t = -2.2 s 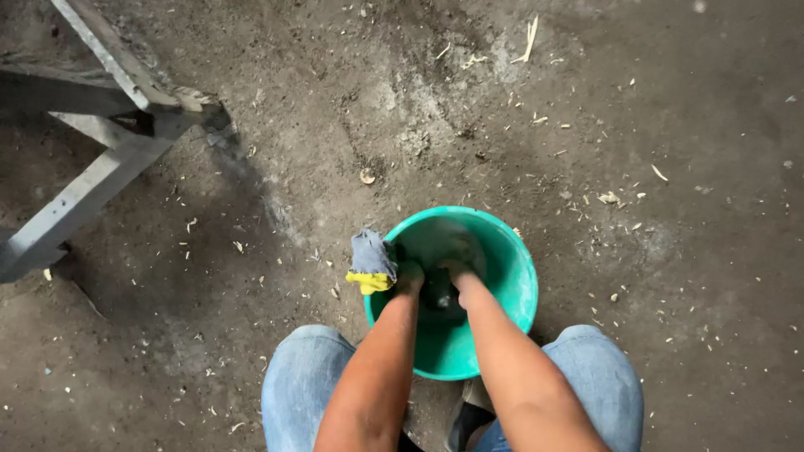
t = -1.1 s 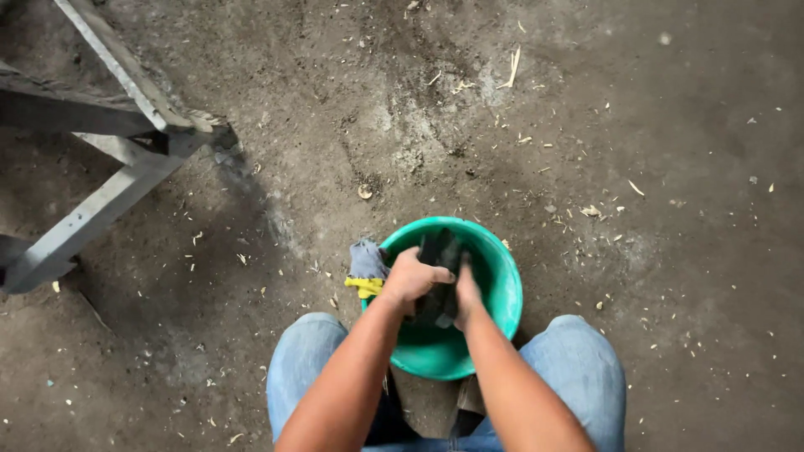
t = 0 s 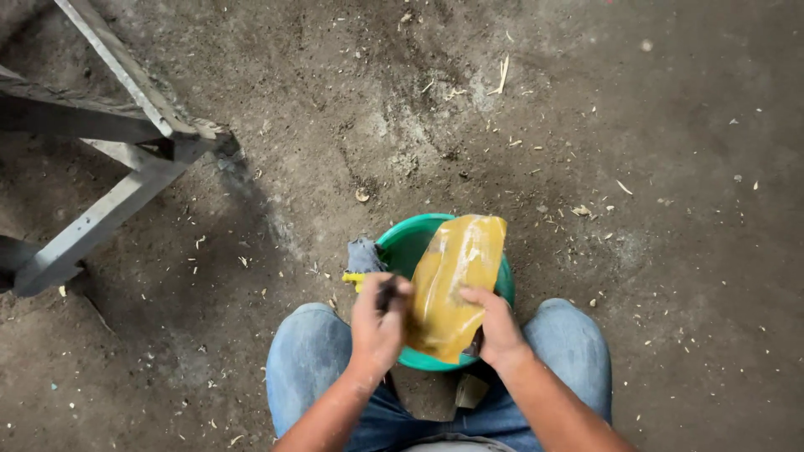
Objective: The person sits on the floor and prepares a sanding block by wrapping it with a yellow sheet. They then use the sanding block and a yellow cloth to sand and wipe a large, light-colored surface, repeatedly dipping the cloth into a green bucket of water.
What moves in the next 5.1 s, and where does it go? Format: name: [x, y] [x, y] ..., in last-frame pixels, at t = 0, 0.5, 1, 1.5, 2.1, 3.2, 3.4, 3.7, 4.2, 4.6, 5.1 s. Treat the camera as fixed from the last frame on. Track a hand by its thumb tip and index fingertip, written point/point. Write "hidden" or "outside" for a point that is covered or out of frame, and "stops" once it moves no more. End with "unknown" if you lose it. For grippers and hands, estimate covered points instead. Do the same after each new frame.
gray rectangular sanding block: [458, 317] [459, 336] [434, 287] [457, 268] [469, 261] [464, 263] [462, 260] [468, 259] [463, 258] [485, 282] outside
yellow-backed dark sandpaper sheet: [455, 286] [464, 270] [471, 287] [486, 268] [483, 257] [477, 266] [487, 262] [492, 259] [489, 262] [469, 279] outside
small black rubber pad: [386, 295] [416, 287] [400, 288] [425, 275] [437, 266] [428, 267] [426, 263] [427, 256] [427, 264] [441, 293] outside
left hand: [403, 296]/[401, 286] [427, 300]/[441, 296] [423, 294]/[420, 293] [447, 283]/[441, 271] [458, 275]/[453, 265] [458, 274]/[450, 270] [450, 266]/[445, 257] [445, 257]/[450, 253] [446, 260]/[441, 253] [460, 290]/[449, 273] outside
right hand: [466, 290]/[444, 280] [469, 294]/[450, 283] [474, 290]/[464, 283] [495, 271]/[471, 256] [500, 249]/[470, 240] [473, 261]/[470, 241] [485, 258]/[477, 240] [499, 246]/[471, 239] [492, 253]/[467, 243] [484, 276]/[461, 257] outside

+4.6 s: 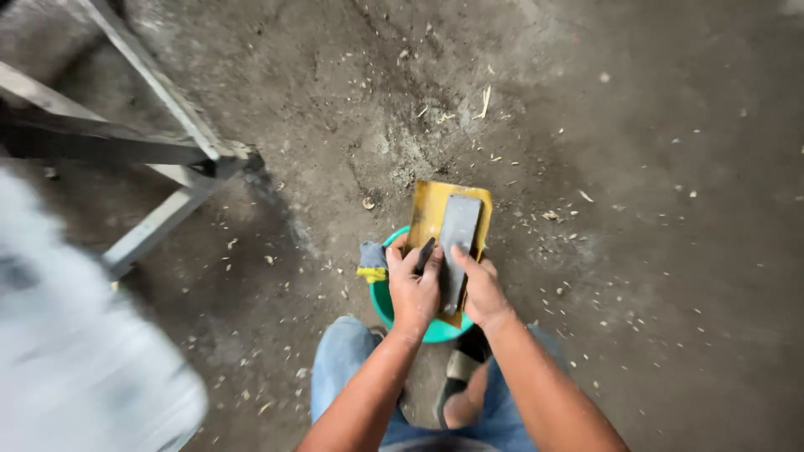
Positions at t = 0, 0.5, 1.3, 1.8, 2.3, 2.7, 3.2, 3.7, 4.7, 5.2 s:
gray rectangular sanding block: [457, 251] [425, 376] hidden hidden hidden hidden hidden hidden hidden hidden
yellow-backed dark sandpaper sheet: [446, 249] [422, 400] outside outside outside [375, 397] [438, 321] [446, 315] [48, 407] [90, 377]
yellow and gray cloth: [372, 262] [372, 262] [372, 262] [372, 262] [372, 262] [372, 262] [372, 262] [366, 269] outside outside
small black rubber pad: [425, 255] outside outside outside outside [357, 408] [372, 303] [380, 250] stops
left hand: [437, 252]/[432, 242] outside/[375, 428] outside outside outside [354, 417]/[370, 426] [402, 291]/[388, 275] [368, 275]/[367, 265] outside outside
right hand: [457, 248]/[444, 236] [426, 369]/[412, 312] outside outside outside/[251, 424] [391, 395]/[398, 377] [449, 303]/[443, 301] [458, 296]/[452, 293] [35, 388]/[66, 355] [89, 363]/[120, 334]

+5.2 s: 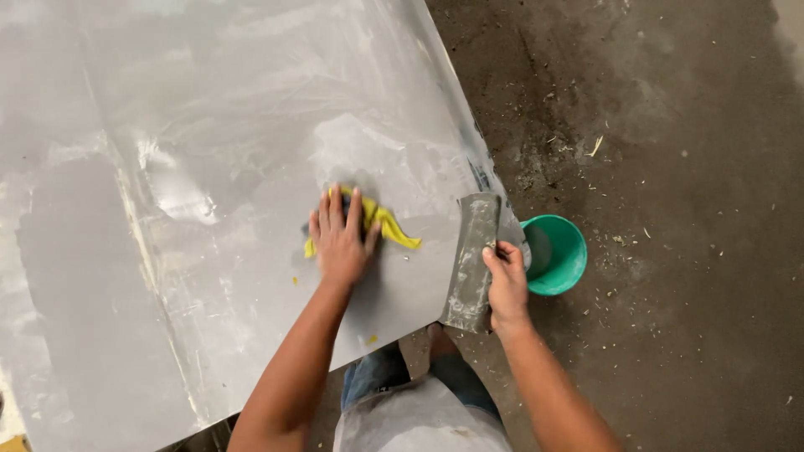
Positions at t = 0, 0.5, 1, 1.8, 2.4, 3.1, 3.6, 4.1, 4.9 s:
yellow-backed dark sandpaper sheet: [472, 261] [486, 226] [518, 246] [546, 267] [468, 249] [429, 109] [393, 117] [374, 236] [370, 92]
yellow and gray cloth: [358, 222] [373, 286] [441, 190] [495, 266] [407, 302] [278, 182] [278, 183] [252, 194] [225, 200]
left hand: [379, 225]/[356, 191] [381, 306]/[388, 275] [455, 217]/[466, 186] [508, 293]/[516, 282] [401, 312]/[419, 281] [298, 200]/[293, 170] [297, 202]/[292, 172] [273, 217]/[267, 186] [238, 221]/[234, 193]
right hand: [488, 253]/[492, 245] [484, 246]/[501, 226] [506, 254]/[522, 240] [543, 264]/[555, 255] [463, 276]/[467, 248] [415, 135]/[421, 109] [386, 150]/[382, 123] [373, 252]/[367, 229] [362, 117]/[364, 93]

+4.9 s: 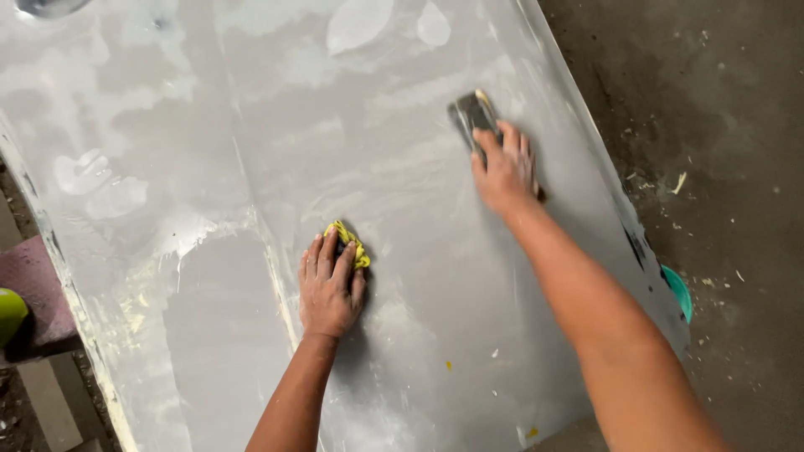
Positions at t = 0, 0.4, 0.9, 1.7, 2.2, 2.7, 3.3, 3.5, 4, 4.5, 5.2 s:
yellow-backed dark sandpaper sheet: [485, 132] [458, 326] [472, 194] [505, 313] [504, 159] [535, 112] [470, 119] [459, 206] [450, 106] [443, 201] [442, 173]
yellow and gray cloth: [343, 251] [338, 251] [344, 238] [361, 225] [360, 224] [367, 224] [360, 227] stops
left hand: [358, 271]/[352, 244] [364, 267]/[348, 242] [366, 252]/[350, 220] [382, 241]/[374, 213] [382, 240]/[373, 212] [385, 240]/[377, 213] [381, 240]/[372, 212] [381, 240]/[373, 213] [383, 242]/[378, 215] stops
right hand: [475, 157]/[477, 133] [462, 337]/[450, 315] [463, 229]/[462, 204] [504, 336]/[501, 307] [494, 190]/[490, 160] [521, 139]/[522, 106] [461, 154]/[459, 121] [455, 241]/[447, 213] [439, 136]/[435, 102] [443, 224]/[429, 196] [434, 203]/[428, 171]

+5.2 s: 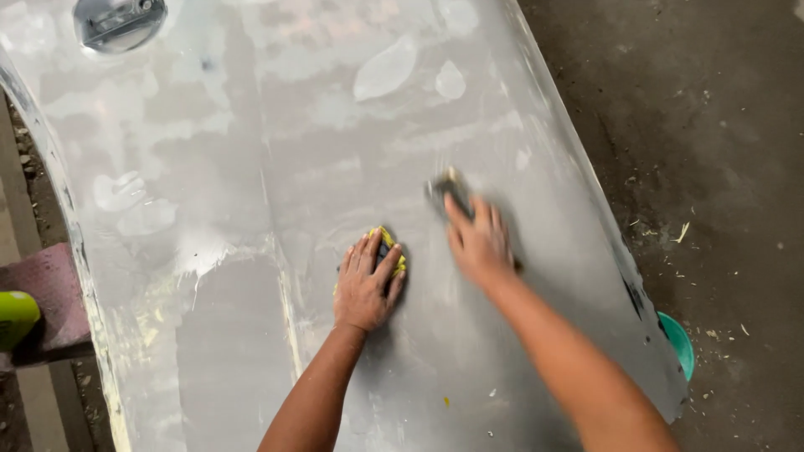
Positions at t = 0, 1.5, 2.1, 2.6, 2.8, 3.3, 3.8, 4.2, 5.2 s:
yellow-backed dark sandpaper sheet: [459, 207] [515, 143] [476, 154] [461, 277] [432, 147] [474, 309] [497, 353] [528, 153] [577, 376]
right hand: [450, 235]/[445, 205] [507, 173]/[501, 141] [468, 184]/[463, 153] [461, 300]/[447, 272] [428, 180]/[417, 150] [478, 324]/[462, 301] [500, 371]/[490, 341] [517, 182]/[514, 150] [563, 395]/[567, 363]

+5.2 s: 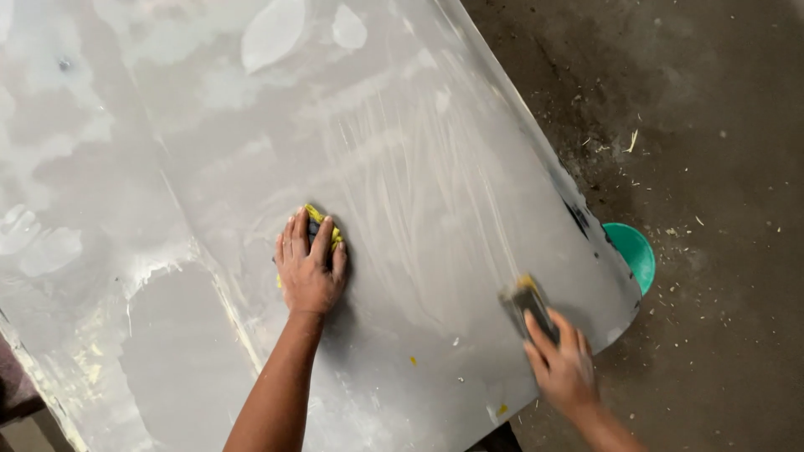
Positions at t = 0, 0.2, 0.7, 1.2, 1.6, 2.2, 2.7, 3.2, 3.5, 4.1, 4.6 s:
yellow-backed dark sandpaper sheet: [535, 318] [511, 253] [480, 311] [400, 143] [413, 253] [422, 337] [411, 294] [414, 109] [476, 329] [466, 250] [414, 122]
yellow and gray cloth: [315, 235] [315, 236] [317, 241] [332, 273] [334, 273] [321, 260] [321, 261] [324, 259] stops
left hand: [339, 246]/[328, 219] [337, 246]/[327, 220] [343, 255]/[332, 228] [359, 284]/[351, 257] [356, 283]/[348, 256] [348, 272]/[337, 246] stops
right hand: [524, 339]/[524, 308] [506, 276]/[501, 246] [476, 338]/[468, 306] [400, 180]/[391, 147] [412, 275]/[397, 248] [428, 360]/[409, 334] [416, 320]/[397, 292] [414, 147]/[403, 114] [476, 351]/[463, 322] [468, 278]/[458, 246] [409, 152]/[401, 118]

